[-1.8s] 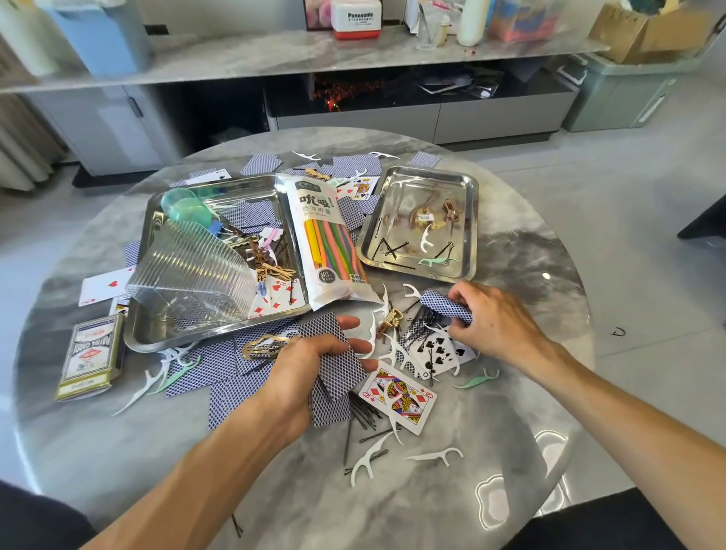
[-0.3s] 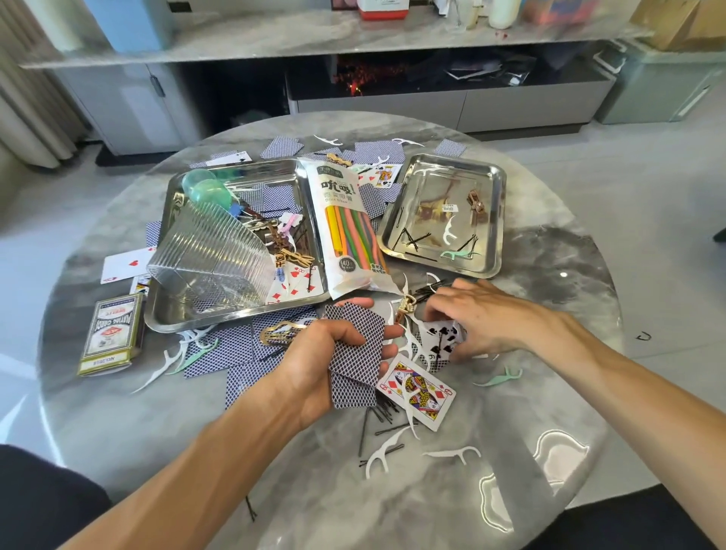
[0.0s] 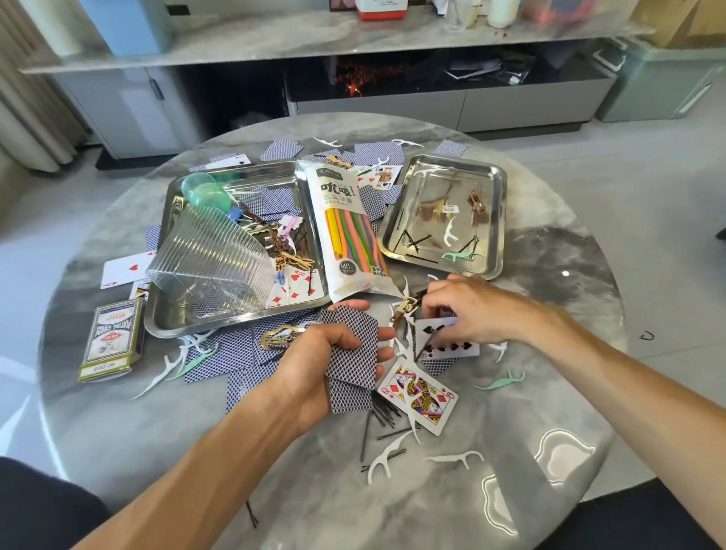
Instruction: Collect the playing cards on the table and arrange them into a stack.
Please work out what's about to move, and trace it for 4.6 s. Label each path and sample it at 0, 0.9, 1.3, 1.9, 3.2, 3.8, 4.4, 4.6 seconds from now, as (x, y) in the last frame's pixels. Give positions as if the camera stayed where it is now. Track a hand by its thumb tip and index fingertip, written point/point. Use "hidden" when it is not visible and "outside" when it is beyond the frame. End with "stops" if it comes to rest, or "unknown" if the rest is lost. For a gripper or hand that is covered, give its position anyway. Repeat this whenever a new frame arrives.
stack of playing cards: (352, 354) (351, 348) (352, 360) (345, 357) (337, 346) (342, 348) (266, 350) (267, 354)
blue-backed playing card: (434, 365) (441, 343) (441, 348) (430, 310) hidden hidden hidden hidden
queen of diamonds card: (417, 396) (417, 396) (417, 396) (417, 396) (420, 387) (450, 339) hidden hidden
bunch of gold hair clips: (281, 337) (281, 337) (281, 337) (281, 337) (281, 337) (281, 337) (312, 379) (310, 373)
left hand: (359, 349)/(376, 311) (358, 330)/(373, 301) (359, 341)/(376, 310) (377, 326)/(377, 315) (341, 326)/(356, 295) (349, 329)/(365, 299) (285, 353)/(297, 326) (235, 401)/(256, 368)
right hand: (425, 345)/(427, 325) (443, 356)/(419, 333) (455, 366)/(430, 322) (426, 310)/(432, 314) (398, 375)/(408, 346) (420, 332)/(438, 318) (350, 346)/(318, 345) (326, 382)/(308, 349)

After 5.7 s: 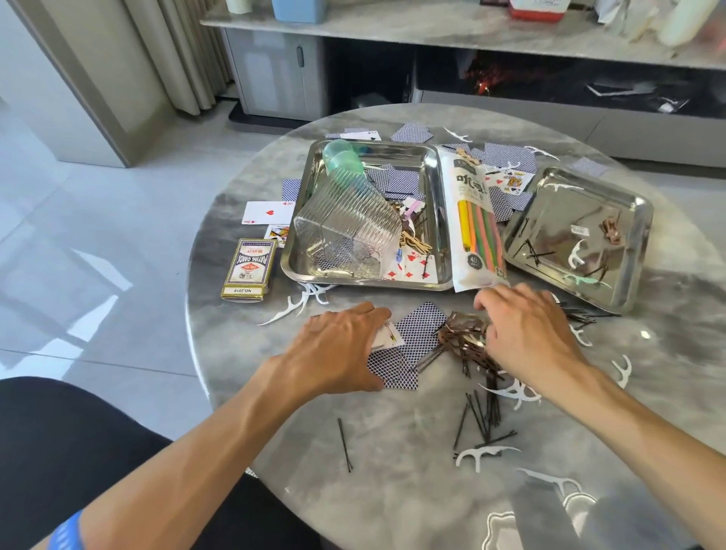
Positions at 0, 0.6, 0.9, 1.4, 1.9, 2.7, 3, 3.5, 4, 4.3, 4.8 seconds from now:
stack of playing cards: (383, 338) (386, 331) (387, 329) (391, 329) (387, 303) (371, 325) (371, 323) (372, 324) (360, 311) (359, 321) (366, 319)
blue-backed playing card: (421, 329) (414, 340) (416, 338) (425, 327) (445, 292) hidden hidden hidden hidden hidden hidden
blue-backed playing card: hidden hidden hidden hidden (401, 333) (397, 331) (394, 340) (396, 349) (386, 338) stops
bunch of gold hair clips: (465, 338) hidden hidden hidden (463, 365) stops
left hand: (385, 381)/(390, 311) (388, 382)/(396, 311) (390, 382)/(395, 308) (396, 373)/(397, 303) (388, 324)/(400, 291) (378, 371)/(369, 311) (382, 366)/(367, 312) (386, 368)/(375, 309) (360, 333)/(360, 295) (366, 369)/(359, 306) (379, 371)/(361, 307)
right hand: (485, 324)/(468, 309) (418, 362)/(402, 321) (404, 371)/(397, 316) (406, 348)/(419, 327) (445, 284)/(448, 285) (398, 360)/(393, 300) (396, 385)/(389, 306) (387, 385)/(400, 320) (388, 374)/(393, 309) (389, 373)/(388, 308) (371, 361)/(385, 303)

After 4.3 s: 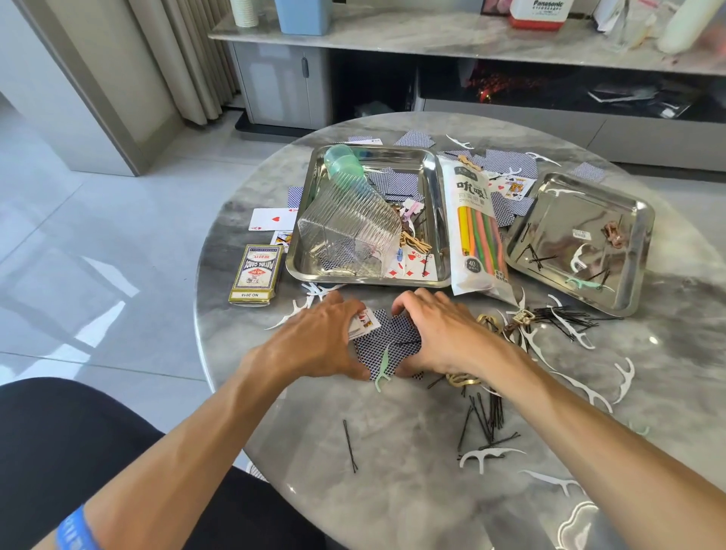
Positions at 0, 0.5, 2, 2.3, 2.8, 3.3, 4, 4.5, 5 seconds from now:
stack of playing cards: (363, 324) (370, 322) (369, 322) (365, 305) (347, 313) (326, 320) (376, 327) (371, 329) (369, 331)
blue-backed playing card: (389, 340) (389, 338) (396, 332) (400, 311) (398, 265) hidden hidden hidden hidden
blue-backed playing card: hidden hidden hidden (389, 350) (389, 350) (383, 332) (386, 350) stops
left hand: (371, 371)/(363, 310) (383, 373)/(365, 311) (376, 364)/(371, 310) (374, 327)/(371, 298) (358, 314)/(386, 282) (355, 308)/(354, 296) (403, 367)/(381, 309) (385, 365)/(380, 314) (386, 367)/(383, 312)
right hand: (394, 375)/(392, 311) (376, 363)/(388, 306) (391, 319)/(397, 317) (414, 296)/(414, 283) (388, 278)/(382, 261) (404, 379)/(395, 374) (390, 321)/(396, 305) (401, 343)/(403, 318) (407, 343)/(409, 332)

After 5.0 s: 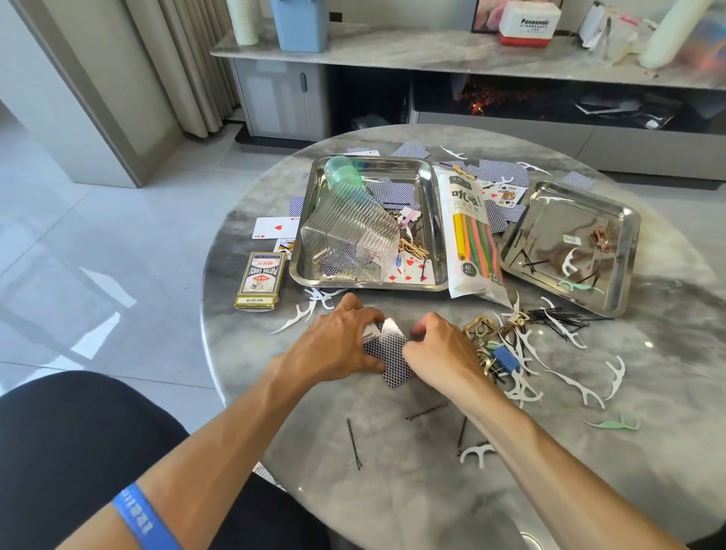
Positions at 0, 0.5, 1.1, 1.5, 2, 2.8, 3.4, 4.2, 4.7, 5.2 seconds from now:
stack of playing cards: (371, 333) (371, 332) (374, 333) (374, 317) (355, 295) (373, 322) (386, 319) (560, 266) (507, 254) (503, 257)
blue-backed playing card: (391, 354) (384, 344) (383, 342) hidden hidden hidden hidden hidden hidden hidden
playing card box: (261, 280) (261, 280) (261, 280) (261, 280) (261, 280) (261, 280) (249, 248) (420, 287) (432, 311) (434, 320)
left hand: (388, 368)/(384, 315) (387, 363)/(380, 323) (389, 359)/(383, 320) (383, 277)/(397, 268) (392, 282)/(368, 235) (309, 247)/(327, 256) (269, 262)/(228, 239) (439, 317)/(429, 243) (463, 333)/(461, 263) (460, 309)/(468, 297)
right hand: (408, 345)/(410, 335) (379, 358)/(401, 325) (381, 350)/(386, 342) (370, 314)/(385, 308) (347, 348)/(381, 255) (354, 342)/(360, 303) (369, 324)/(375, 277) (577, 261)/(515, 219) (523, 242)/(504, 207) (508, 254)/(509, 206)

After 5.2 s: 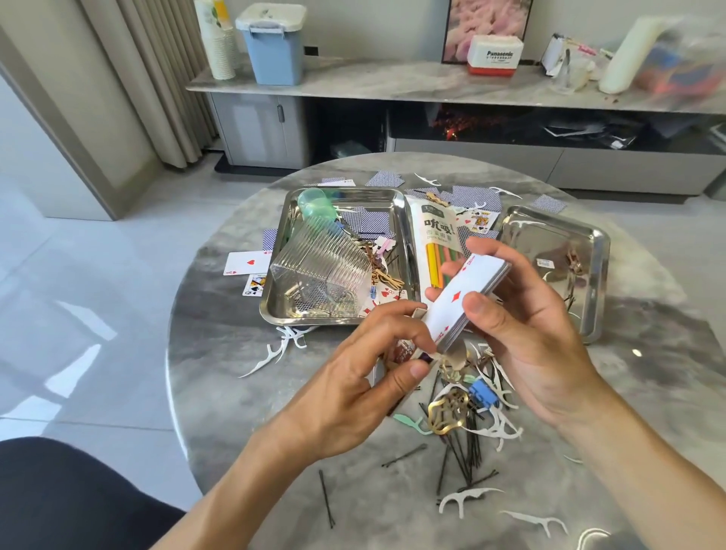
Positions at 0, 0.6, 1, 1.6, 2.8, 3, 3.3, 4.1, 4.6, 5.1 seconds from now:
stack of playing cards: (463, 302) (414, 325) hidden hidden hidden hidden hidden hidden hidden hidden
playing card box: (399, 365) (396, 359) (379, 378) (345, 389) stops
clear ribbed plastic container: (322, 265) (322, 265) (322, 265) (334, 246) (544, 276) stops
pack of colorful straws: (437, 244) (437, 244) (437, 244) (437, 244) (436, 220) (448, 250) stops
large steel tray: (341, 256) (341, 256) (341, 256) (341, 256) (365, 254) stops
ace of hearts card: (248, 263) (248, 263) (248, 263) (248, 263) (248, 263) (248, 263) (260, 261) (204, 277) (197, 264) (194, 290)
queen of spades card: (255, 286) (255, 286) (255, 286) (255, 286) (255, 286) (255, 286) (262, 266) (204, 270) (180, 276) (162, 298)
blue-backed two of diamonds card: (269, 239) (269, 239) (269, 239) (269, 239) (269, 239) (269, 239) (269, 239) (269, 239) (216, 256) (190, 275)
left hand: (421, 357)/(429, 345) (415, 345)/(405, 325) (386, 386)/(382, 361) (373, 337)/(374, 313) (294, 283)/(304, 287) (275, 269)/(274, 275) (274, 280)/(263, 256) (192, 274)/(177, 271) (191, 260)/(179, 257) (182, 278)/(173, 267)
right hand: (465, 300)/(466, 248) (430, 347)/(405, 301) (394, 363)/(387, 337) (371, 234)/(375, 247) (428, 247)/(436, 238) (331, 281)/(333, 288) (284, 285)/(283, 291) (242, 289)/(227, 270) (227, 297)/(213, 279) (214, 323)/(197, 312)

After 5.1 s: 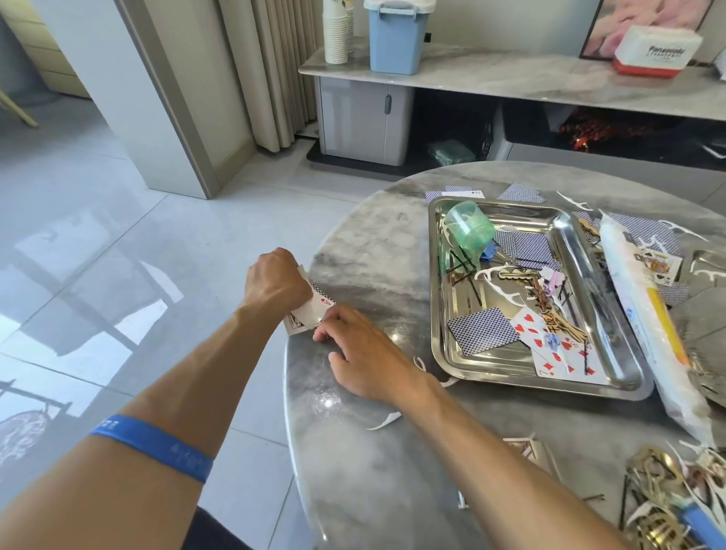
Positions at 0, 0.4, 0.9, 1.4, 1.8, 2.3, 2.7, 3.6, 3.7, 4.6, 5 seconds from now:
ace of hearts card: (310, 304) (367, 254) (529, 238) hidden hidden hidden hidden hidden hidden hidden hidden
queen of spades card: (297, 323) (375, 283) (720, 233) hidden hidden hidden hidden hidden hidden hidden hidden
blue-backed two of diamonds card: (322, 295) (396, 284) (533, 274) hidden hidden hidden hidden hidden hidden hidden hidden
blue-backed playing card: (483, 330) (483, 330) (483, 330) (490, 330) (482, 331) (495, 343) (539, 276) hidden hidden hidden hidden
red number playing cards: (558, 348) (558, 348) (558, 348) (558, 348) (558, 348) (558, 348) (558, 348) (544, 335) (546, 335) (565, 282) (486, 283)
left hand: (300, 288)/(290, 274) (362, 248)/(359, 246) (526, 251)/(548, 276) (482, 287)/(501, 254) (477, 289)/(475, 268) (473, 346)/(487, 305) (531, 259)/(509, 263) (532, 365)/(525, 318) (535, 364)/(526, 313) (534, 283)/(518, 269) (482, 291)/(492, 257)
right hand: (337, 352)/(318, 334) (420, 280)/(417, 268) (539, 264)/(561, 248) (504, 345)/(479, 302) (492, 351)/(488, 312) (487, 366)/(490, 308) (511, 295)/(528, 294) (540, 370)/(539, 336) (537, 363)/(542, 348) (549, 296)/(546, 273) (519, 270)/(526, 247)

